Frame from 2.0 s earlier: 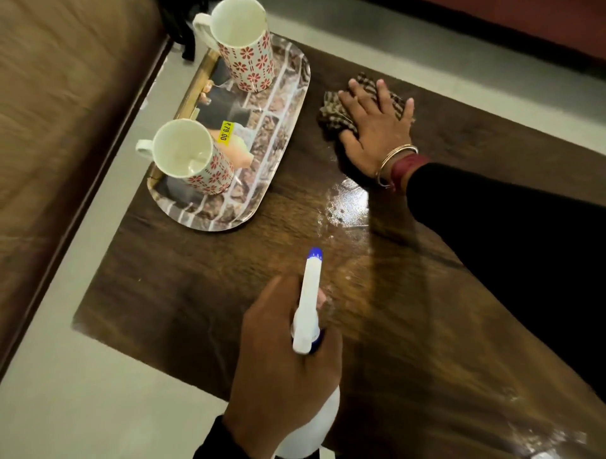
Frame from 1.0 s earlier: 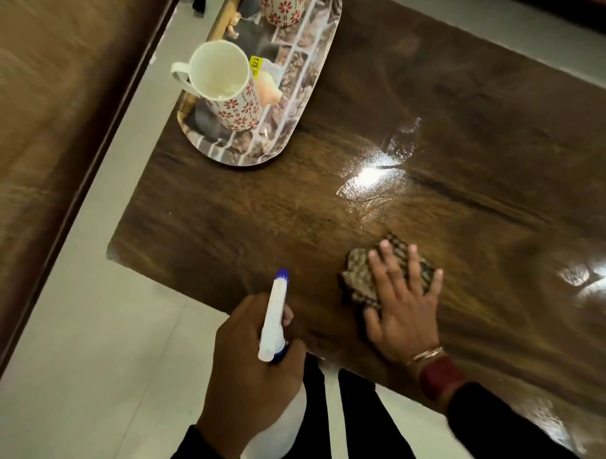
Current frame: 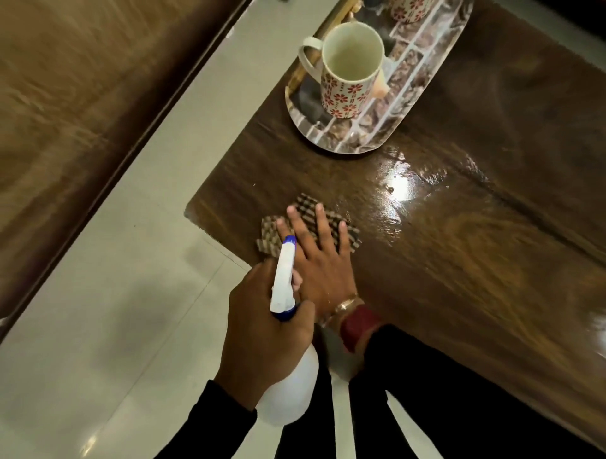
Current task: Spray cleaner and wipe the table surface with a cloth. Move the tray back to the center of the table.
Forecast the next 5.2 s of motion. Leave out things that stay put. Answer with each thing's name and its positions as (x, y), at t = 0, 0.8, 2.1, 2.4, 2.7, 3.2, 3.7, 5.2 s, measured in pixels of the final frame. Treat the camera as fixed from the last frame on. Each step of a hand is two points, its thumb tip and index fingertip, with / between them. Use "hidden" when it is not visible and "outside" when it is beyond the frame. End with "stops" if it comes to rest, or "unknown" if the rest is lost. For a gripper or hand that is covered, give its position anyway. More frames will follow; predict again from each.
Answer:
white spray bottle with blue nozzle: (285, 331) (219, 291) hidden (278, 218) (276, 219) (271, 224) stops
checkered cloth: (308, 231) (270, 162) (391, 273) (395, 272) (392, 273) (402, 273) stops
printed serving tray: (381, 57) (381, 57) (381, 57) (381, 57) (381, 57) (381, 57) (377, 54) outside
white mug with red flowers: (349, 69) (349, 69) (349, 69) (349, 69) (349, 69) (349, 69) (341, 69) (598, 260)
white mug with red flowers: (410, 9) (410, 9) (410, 9) (410, 9) (410, 9) (410, 9) outside outside
left hand: (310, 293)/(292, 275) (224, 261)/(218, 241) unknown
right hand: (285, 266)/(286, 221) (244, 186)/(256, 143) (352, 276)/(406, 252) (365, 274)/(405, 250) (355, 279)/(403, 250) (447, 180)/(481, 158) outside outside

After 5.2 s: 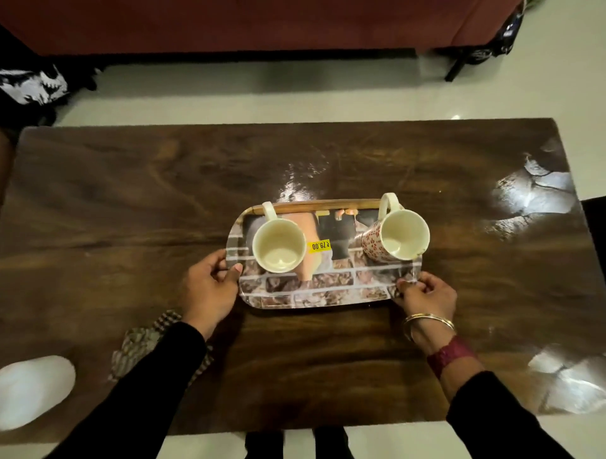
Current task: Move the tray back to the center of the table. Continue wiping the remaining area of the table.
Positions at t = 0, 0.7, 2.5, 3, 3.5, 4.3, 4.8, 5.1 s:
white spray bottle with blue nozzle: (24, 396) (24, 396) (44, 382) (47, 421) (50, 422) (51, 391) (53, 328) (51, 296)
checkered cloth: (150, 348) (150, 348) (150, 353) (99, 244) (97, 212) (45, 171) (118, 158) (35, 204)
printed serving tray: (325, 255) (349, 258) outside stops
white mug with red flowers: (279, 246) (290, 251) stops
white mug with red flowers: (395, 238) (407, 244) hidden hidden hidden hidden hidden hidden
left hand: (238, 263)/(231, 250) (254, 269)/(245, 255) (29, 373)/outside outside outside outside outside outside
right hand: (396, 284)/(400, 280) (404, 284)/(412, 284) (137, 375)/(151, 323) (72, 251)/(105, 213) (87, 228)/(99, 192) (29, 193)/(37, 160) (102, 172)/(114, 143) (34, 230)/(38, 201)

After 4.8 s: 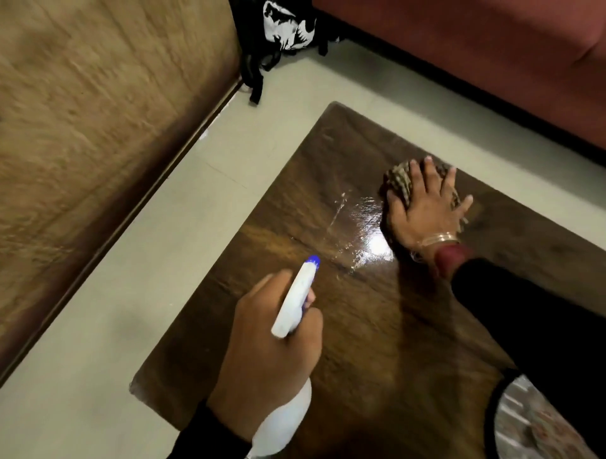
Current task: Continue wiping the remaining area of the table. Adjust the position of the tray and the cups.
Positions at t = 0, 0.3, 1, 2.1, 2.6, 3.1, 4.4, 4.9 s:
white spray bottle with blue nozzle: (289, 352) (316, 316) (298, 287) hidden hidden (244, 404) (264, 409) (264, 409)
checkered cloth: (421, 192) (331, 203) (333, 173) (280, 224) (357, 397) (357, 402) (391, 439) (391, 439)
white mug with red flowers: (563, 433) (563, 433) (563, 433) (563, 433) (563, 433) (563, 433) (563, 433) (575, 441)
left hand: (313, 305)/(308, 300) (344, 254)/(339, 250) (320, 226)/(308, 230) unknown
right hand: (389, 194)/(410, 165) (308, 223)/(313, 186) (312, 198)/(309, 159) (248, 250)/(252, 203) (315, 414)/(344, 358) (314, 414)/(346, 359) outside outside

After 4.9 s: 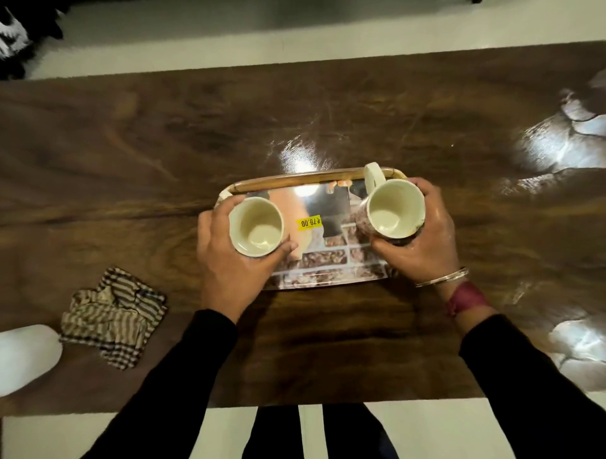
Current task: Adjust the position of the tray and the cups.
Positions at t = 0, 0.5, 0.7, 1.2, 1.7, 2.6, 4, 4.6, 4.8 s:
printed serving tray: (317, 229) (317, 229) (317, 229) (317, 229) (317, 229) (317, 229) (277, 237) (276, 231) (278, 229)
white mug with red flowers: (257, 227) (254, 227) (257, 225) (266, 216) (267, 225) (262, 230) (223, 235) (221, 228) (223, 226)
white mug with red flowers: (392, 211) (391, 210) (392, 210) (377, 216) (377, 218) (377, 217) (342, 225) (340, 215) (340, 212)
left hand: (292, 246)/(245, 202) (272, 258)/(233, 200) (277, 251)/(237, 201) (279, 260)/(266, 179) (286, 248)/(252, 202) (244, 276)/(207, 222) (178, 259)/(174, 251) (178, 253)/(171, 244) (180, 252)/(176, 243)
right hand: (371, 231)/(404, 182) (394, 237)/(375, 181) (390, 238)/(379, 177) (345, 235)/(392, 197) (347, 233)/(394, 198) (432, 227)/(453, 217) (376, 234)/(382, 219) (374, 223)/(382, 209) (375, 219)/(383, 206)

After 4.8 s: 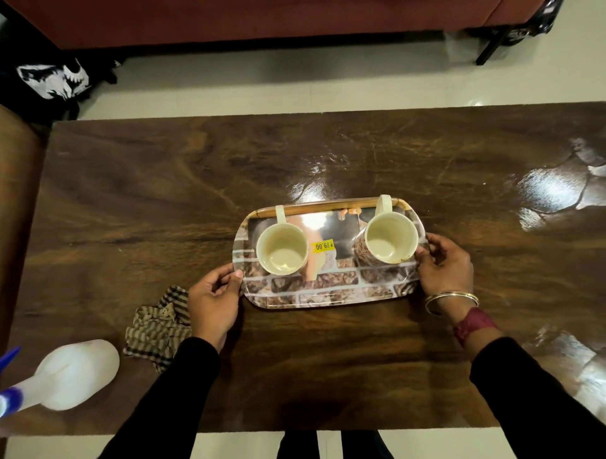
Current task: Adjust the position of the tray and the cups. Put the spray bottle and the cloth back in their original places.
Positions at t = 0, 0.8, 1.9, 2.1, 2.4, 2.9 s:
checkered cloth: (161, 328) (161, 328) (161, 328) (161, 328) (180, 320) (175, 336)
left hand: (238, 272)/(234, 263) (238, 270)/(233, 261) (177, 366)/(174, 364) (121, 404)/(117, 418) (46, 440)/outside (44, 413)/outside
right hand: (420, 247)/(426, 235) (423, 251)/(427, 239) (242, 338)/(248, 317) (175, 351)/(175, 320) (128, 380)/(132, 326) (186, 314)/(174, 305)

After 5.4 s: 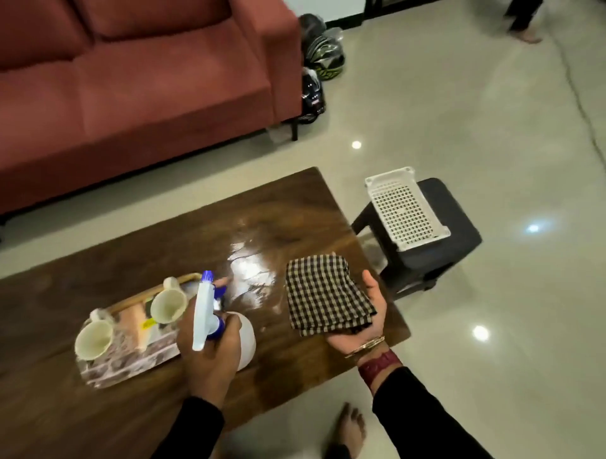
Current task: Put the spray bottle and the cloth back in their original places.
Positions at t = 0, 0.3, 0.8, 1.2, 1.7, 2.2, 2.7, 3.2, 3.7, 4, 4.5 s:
white spray bottle with blue nozzle: (220, 326) (350, 263) (386, 224) (394, 207) (402, 180) (406, 174) (410, 174) (408, 180) (408, 180) (408, 180) (410, 184)
checkered cloth: (327, 294) (434, 263) (461, 221) (425, 213) (416, 221) (419, 220) (419, 222) (418, 221) (424, 221) (425, 222) (426, 227)
white perforated plastic basket: (405, 210) (405, 210) (405, 210) (405, 210) (405, 210) (405, 210) (405, 210) (405, 210) (405, 210) (410, 215) (412, 220)
left hand: (233, 316)/(203, 298) (372, 259)/(348, 235) (403, 218)/(379, 202) (403, 195)/(389, 186) (407, 177)/(411, 155) (420, 163)/(403, 156) (431, 180)/(408, 154) (419, 211)/(386, 189) (401, 220)/(391, 215) (401, 224)/(395, 219) (404, 227)/(396, 223)
right hand: (359, 270)/(323, 271) (471, 243)/(437, 242) (488, 207)/(469, 206) (429, 199)/(425, 201) (397, 222)/(413, 211) (399, 228)/(413, 213) (399, 226)/(412, 215) (400, 232)/(413, 215) (405, 226)/(417, 212) (446, 221)/(450, 220) (450, 230)/(449, 230)

